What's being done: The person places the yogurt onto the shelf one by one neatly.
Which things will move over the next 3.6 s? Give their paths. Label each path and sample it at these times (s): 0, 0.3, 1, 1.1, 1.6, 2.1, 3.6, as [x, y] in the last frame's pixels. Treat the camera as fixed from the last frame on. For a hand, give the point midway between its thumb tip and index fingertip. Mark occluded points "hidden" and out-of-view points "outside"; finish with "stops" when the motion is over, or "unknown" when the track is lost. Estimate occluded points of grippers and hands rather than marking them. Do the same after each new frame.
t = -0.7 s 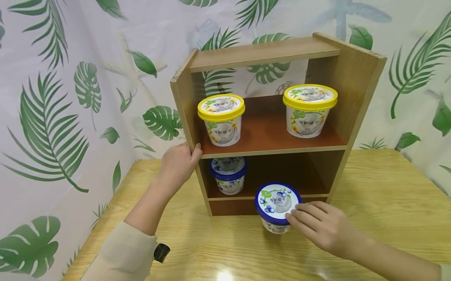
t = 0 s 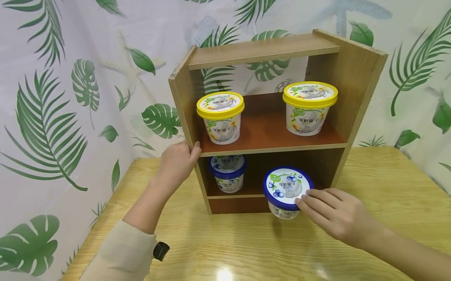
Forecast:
yogurt tub with blue lid: [288, 193] [290, 190] [300, 185] [301, 184] [303, 181] [304, 176] [300, 169]
right hand: [303, 198] [306, 196] [313, 190] [314, 189] [316, 183] [316, 180] [315, 168]

